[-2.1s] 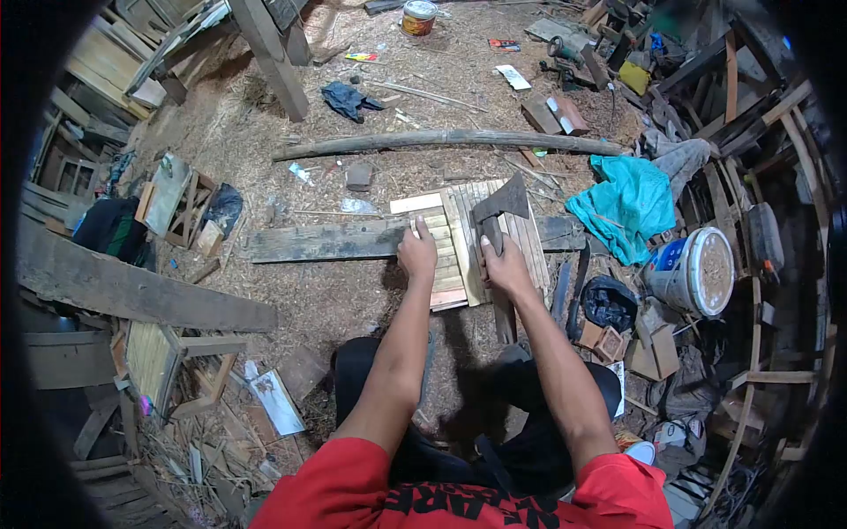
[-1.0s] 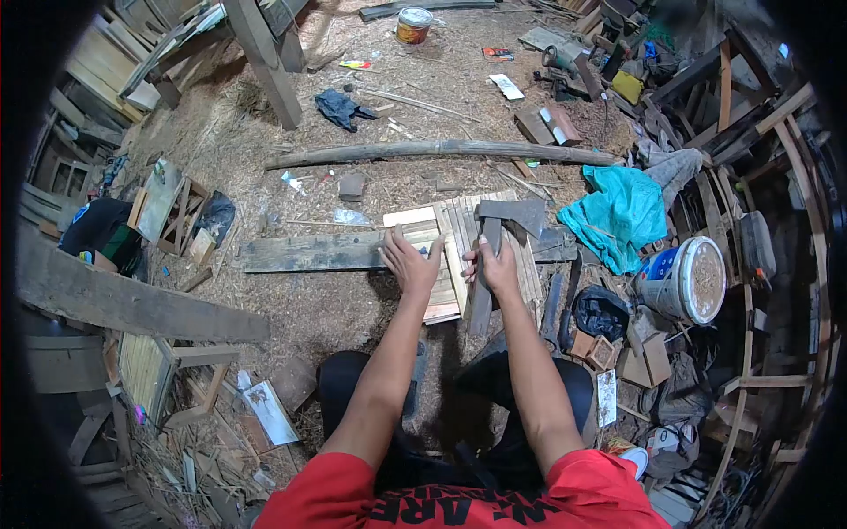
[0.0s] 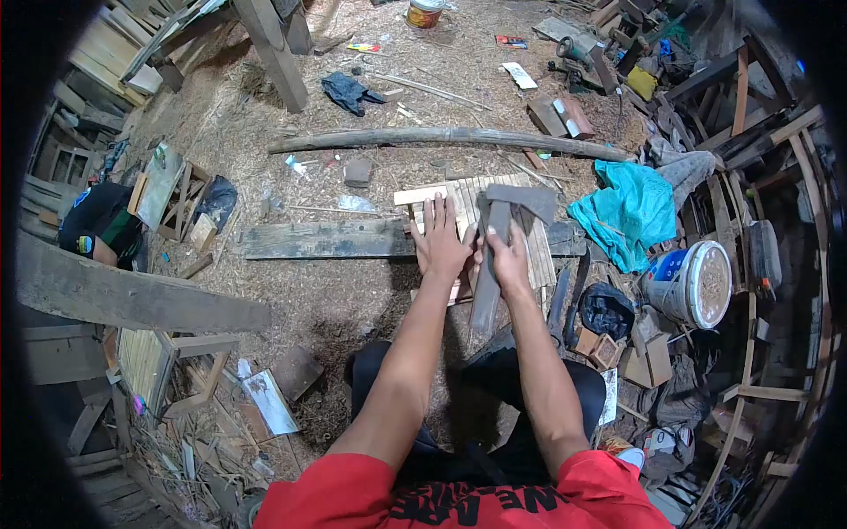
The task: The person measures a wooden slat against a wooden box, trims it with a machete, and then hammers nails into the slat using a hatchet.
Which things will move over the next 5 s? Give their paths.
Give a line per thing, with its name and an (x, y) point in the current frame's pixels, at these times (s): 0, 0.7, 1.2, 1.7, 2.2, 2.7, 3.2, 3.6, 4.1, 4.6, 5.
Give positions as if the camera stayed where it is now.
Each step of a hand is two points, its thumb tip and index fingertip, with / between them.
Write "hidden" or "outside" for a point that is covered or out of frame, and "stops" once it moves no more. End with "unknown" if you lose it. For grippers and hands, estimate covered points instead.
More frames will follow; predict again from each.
hatchet with wooden handle: (499, 231) (478, 223) (494, 202) (487, 208) (484, 205) (497, 191) (492, 190) (524, 179) (479, 211) (487, 199) (560, 265)
left hand: (471, 229)/(447, 197) (462, 232)/(445, 197) (467, 230)/(446, 199) (456, 220)/(446, 196) (456, 223)/(447, 198) (456, 221)/(446, 195) (457, 221)/(447, 196) (456, 221)/(447, 195) (456, 219)/(445, 194) (456, 221)/(445, 196) (451, 215)/(430, 190)
right hand: (489, 229)/(492, 221) (468, 224)/(473, 206) (487, 227)/(502, 193) (489, 233)/(499, 201) (481, 227)/(489, 201) (493, 208)/(509, 183) (487, 211)/(501, 181) (509, 197)/(532, 174) (483, 224)/(495, 195) (485, 219)/(501, 192) (541, 275)/(553, 266)

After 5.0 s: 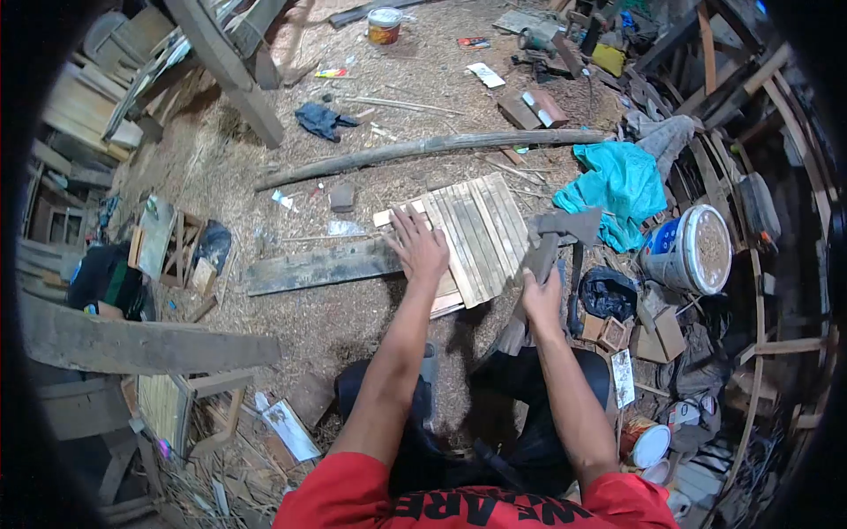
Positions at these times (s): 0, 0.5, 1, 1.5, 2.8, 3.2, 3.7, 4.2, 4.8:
hatchet with wooden handle: (544, 258) (538, 288) (548, 267) (526, 199) (419, 252) (426, 205) (418, 247) (413, 240) (515, 265)
slatted wooden box: (459, 243) (464, 272) (463, 259) (451, 233) (448, 236) (444, 242) stops
left hand: (430, 226)/(406, 206) (413, 214)/(399, 230) (394, 212)/(380, 241) (393, 243)/(376, 241) (370, 254)/(379, 258) (369, 255)/(379, 255) (369, 256)/(379, 267) (367, 253)/(378, 266) (395, 253)/(380, 259)
right hand: (526, 270)/(538, 260) (522, 302)/(533, 295) (535, 269)/(545, 264) (513, 214)/(523, 202) (424, 291)/(434, 270) (417, 235)/(430, 218) (417, 280)/(426, 267) (410, 270)/(419, 255) (497, 273)/(496, 278)

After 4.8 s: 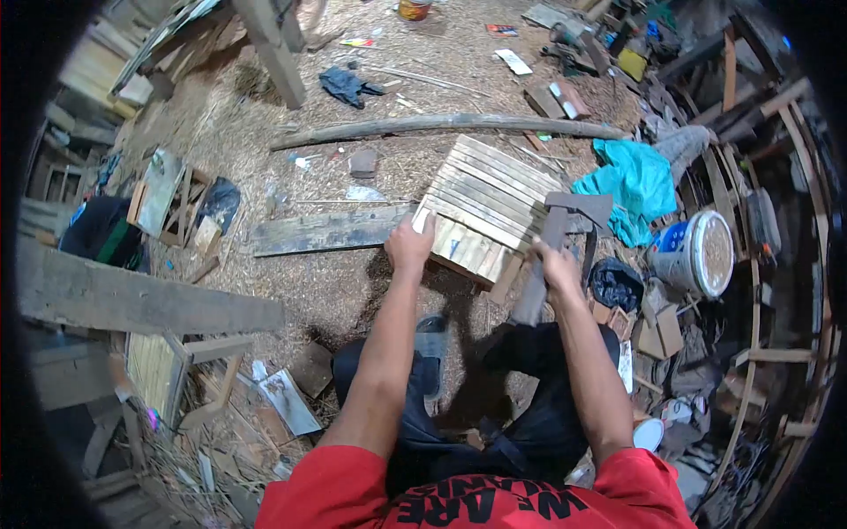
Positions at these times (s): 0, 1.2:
hatchet with wooden handle: (552, 238) (570, 223)
slatted wooden box: (486, 212) (471, 198)
left hand: (431, 215)/(412, 222) (503, 224)/(481, 214)
right hand: (535, 244)/(532, 249) (557, 231)/(551, 236)

